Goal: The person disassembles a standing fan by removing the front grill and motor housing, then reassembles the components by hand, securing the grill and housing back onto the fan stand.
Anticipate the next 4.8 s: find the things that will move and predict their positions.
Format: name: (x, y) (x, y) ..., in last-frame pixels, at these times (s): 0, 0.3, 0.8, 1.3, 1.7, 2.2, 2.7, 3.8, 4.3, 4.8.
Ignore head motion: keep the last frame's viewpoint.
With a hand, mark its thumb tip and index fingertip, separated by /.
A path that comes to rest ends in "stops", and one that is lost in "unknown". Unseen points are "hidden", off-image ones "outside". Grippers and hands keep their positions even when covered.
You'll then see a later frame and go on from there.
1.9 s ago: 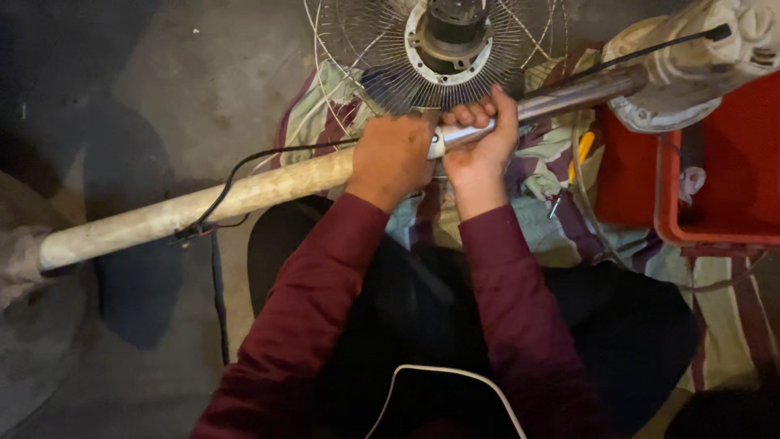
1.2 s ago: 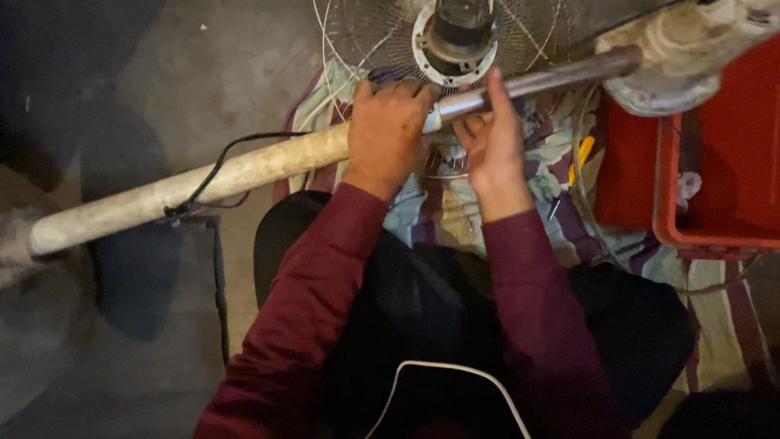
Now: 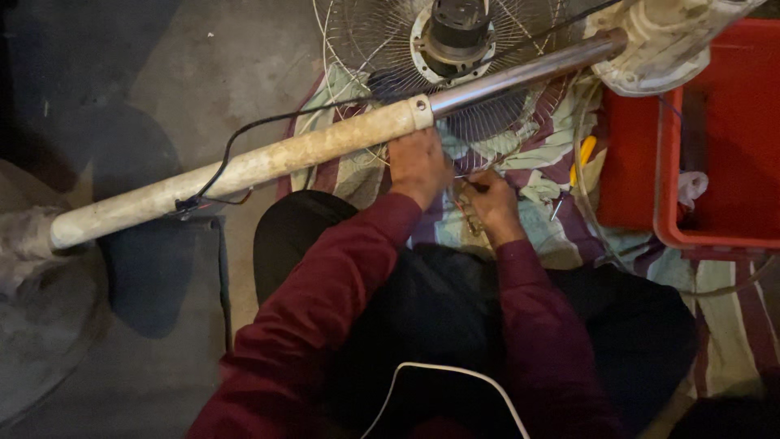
black power cord: (353, 102) (340, 116) (413, 176) (480, 157) (538, 165) (499, 170) (475, 173) (484, 164) (479, 171) (474, 165)
left hand: (450, 166)/(432, 136) (421, 137)/(386, 98) (495, 179)/(503, 166) (525, 193)/(525, 175) (498, 172)/(506, 145) (487, 181)/(500, 159) (470, 202)/(457, 164) (474, 168)/(479, 147) (452, 169)/(460, 153) (457, 187)/(463, 173)
right hand: (462, 186)/(472, 179) (465, 183)/(471, 180) (437, 190)/(436, 171) (501, 169)/(486, 148) (572, 162)/(555, 155) (542, 154)/(527, 140) (498, 156)/(486, 150) (495, 186)/(495, 175) (511, 170)/(506, 168) (474, 229)/(486, 220)

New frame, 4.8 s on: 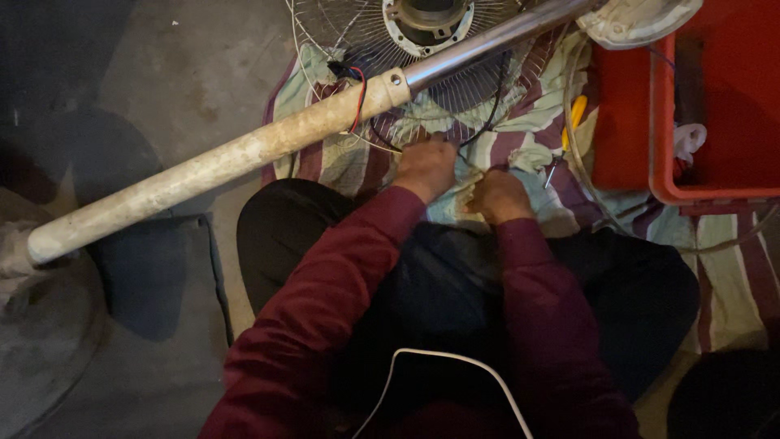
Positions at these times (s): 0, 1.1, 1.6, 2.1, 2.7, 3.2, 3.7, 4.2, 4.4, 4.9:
left hand: (447, 168)/(452, 152) (443, 194)/(449, 181) (444, 196)/(449, 180) (465, 159)/(464, 144) (467, 149)/(468, 136) (459, 144)/(465, 129) (465, 140)/(470, 128) (466, 140)/(471, 129) (466, 150)/(466, 135) (435, 77)/(414, 35)
right hand: (469, 210)/(481, 200) (470, 209)/(468, 202) (469, 211)/(480, 209) (475, 150)/(472, 137) (473, 145)/(474, 134) (472, 145)/(475, 133) (473, 139)/(476, 132) (474, 140)/(476, 132) (477, 146)/(478, 138) (468, 180)/(467, 174)

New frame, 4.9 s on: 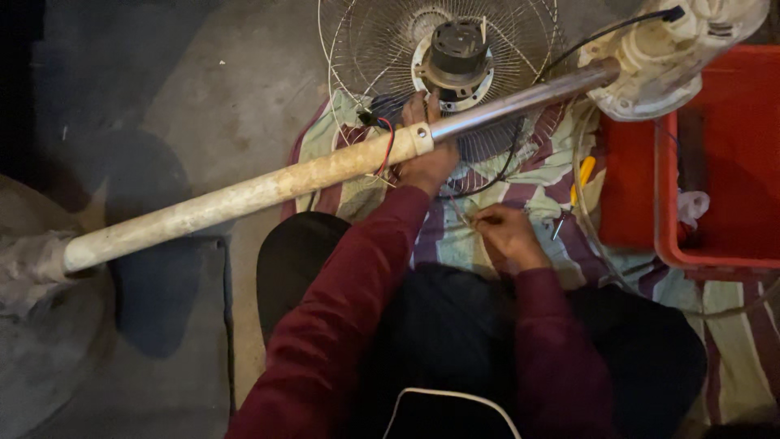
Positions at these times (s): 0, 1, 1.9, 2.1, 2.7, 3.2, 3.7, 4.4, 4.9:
left hand: (451, 128)/(434, 90) (479, 77)/(434, 39) (470, 80)/(426, 44) (478, 87)/(442, 36) (469, 90)/(425, 30) (465, 86)/(446, 41) (477, 74)/(481, 63) (482, 72)/(478, 62) (484, 82)/(478, 77)
right hand: (477, 224)/(476, 218) (465, 217)/(469, 212) (465, 219)/(467, 213) (464, 216)/(468, 210) (467, 214)/(467, 209) stops

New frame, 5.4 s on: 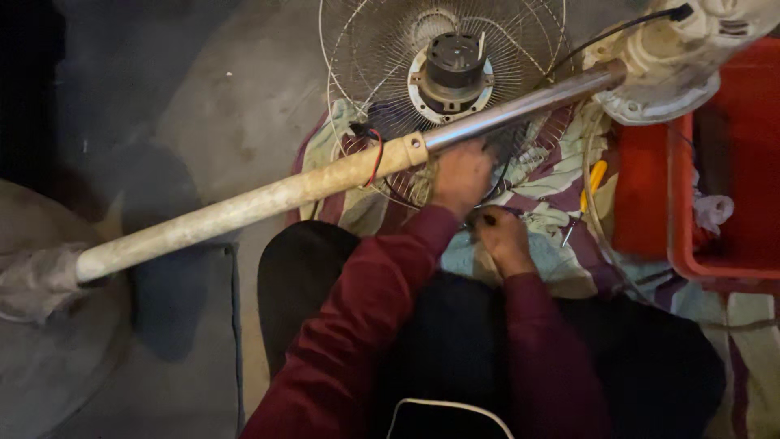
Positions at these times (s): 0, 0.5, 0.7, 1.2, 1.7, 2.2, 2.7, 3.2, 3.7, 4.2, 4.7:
black power cord: (485, 199) (471, 206) (470, 211) (472, 211) (474, 213) (466, 214) (474, 215) (473, 210) (544, 236) (471, 222) (428, 226)
short red wire: hidden (440, 193) (437, 195) (437, 198) (469, 199) (509, 201) (536, 188) (563, 175) stops
left hand: (489, 166)/(494, 155) (471, 220)/(464, 222) (463, 232)/(456, 220) (465, 232)/(459, 220) (458, 223)/(456, 215) (462, 232)/(463, 221) (473, 219)/(477, 194) (478, 226)/(473, 188) (511, 229)/(507, 223) (443, 150)/(438, 120) (342, 108)/(341, 95)
right hand: (477, 217)/(477, 213) (488, 237)/(489, 216) (486, 231)/(489, 218) (480, 228)/(483, 221) (497, 250)/(502, 245) (554, 214)/(550, 208) (520, 200)/(529, 183) (478, 205)/(479, 198) (634, 198)/(614, 181) (492, 192)/(464, 190) (421, 262)/(422, 276)

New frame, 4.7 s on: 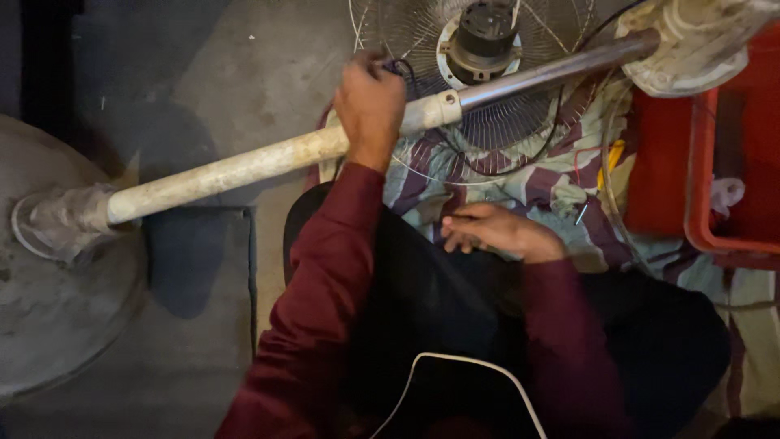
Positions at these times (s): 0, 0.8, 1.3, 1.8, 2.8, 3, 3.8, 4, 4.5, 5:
black power cord: (473, 168) (475, 123) (449, 116) (431, 106) (442, 69) (442, 69) (442, 69) (442, 69) (470, 95) (545, 76)
black fan motor with white flange: (481, 41) (481, 41) (481, 41) (481, 41) (497, 17) (496, 19) (498, 23) (495, 32) stops
round wire fan grill: (477, 62) (477, 62) (477, 62) (477, 62) (504, 55) (509, 55) (512, 58) (510, 61) (506, 67) (506, 70)
left hand: (381, 61)/(378, 49) (496, 193)/(485, 149) (464, 183)/(454, 180) (471, 145)/(458, 129) (503, 48)/(478, 9) (501, 52)/(473, 14) (513, 39)/outside (496, 45)/(468, 27) (477, 93)/(472, 75) (491, 119)/(500, 110)
right hand: (447, 222)/(446, 237) (505, 195)/(497, 185) (507, 183)/(503, 178) (509, 175)/(505, 174) (514, 171)/(501, 174) (529, 172)/(511, 169) (545, 162)/(534, 166) (544, 168)/(533, 173) stops

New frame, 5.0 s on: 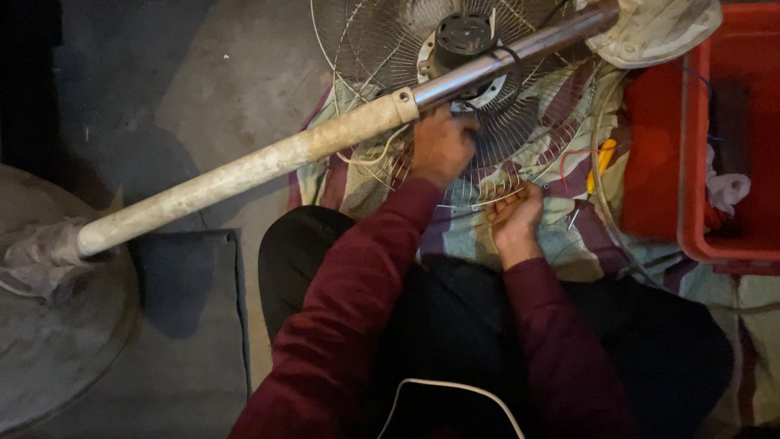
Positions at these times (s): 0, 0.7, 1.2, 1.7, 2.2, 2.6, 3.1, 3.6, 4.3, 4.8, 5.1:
black power cord: (497, 98) (439, 71) (491, 67) stops
left hand: (465, 133)/(474, 123) (457, 63)/(422, 18) (461, 63)/(442, 22) (480, 78)/(449, 24) (467, 81)/(447, 39) (483, 88)/(457, 34) (482, 95)/(465, 48) (484, 94)/(466, 44) (466, 99)/(462, 44) (465, 89)/(459, 45) (458, 83)/(453, 42)
right hand: (527, 181)/(513, 182) (526, 180)/(509, 177) (527, 179)/(512, 178) (537, 173)/(509, 161) (539, 152)/(523, 151) (548, 155)/(535, 155) (543, 155)/(529, 156) (538, 157)/(528, 162) (564, 171)/(535, 160) (560, 173)/(531, 160) (576, 174)/(536, 163)

